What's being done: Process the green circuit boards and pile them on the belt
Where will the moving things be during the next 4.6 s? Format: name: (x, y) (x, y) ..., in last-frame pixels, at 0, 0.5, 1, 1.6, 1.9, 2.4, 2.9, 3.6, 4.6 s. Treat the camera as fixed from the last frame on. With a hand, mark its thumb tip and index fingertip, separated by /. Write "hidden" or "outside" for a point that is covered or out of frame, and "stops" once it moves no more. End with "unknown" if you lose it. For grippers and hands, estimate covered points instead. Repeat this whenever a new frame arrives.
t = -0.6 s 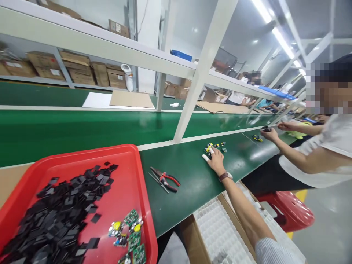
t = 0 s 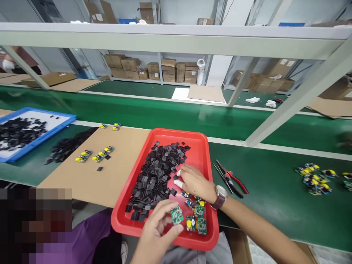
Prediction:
green circuit board with yellow component: (177, 215) (171, 207) (191, 206) (196, 210) (195, 209) (193, 208) (192, 211) (192, 217) (193, 213)
small black square pad: hidden (182, 206) (198, 206) hidden hidden hidden hidden hidden hidden
left hand: (179, 223)/(179, 208) (172, 209)/(175, 198) (189, 218)/(188, 196) (195, 215)/(197, 197) (194, 217)/(196, 200) (192, 217)/(193, 199) (190, 219)/(191, 203) (192, 223)/(194, 207) (194, 222)/(194, 201)
right hand: (177, 181)/(178, 181) (188, 208)/(182, 207) (206, 211)/(203, 206) (205, 217)/(201, 209) (204, 218)/(199, 211) (200, 213)/(197, 208) (199, 214)/(194, 212) (199, 220)/(194, 217) (201, 213)/(195, 205)

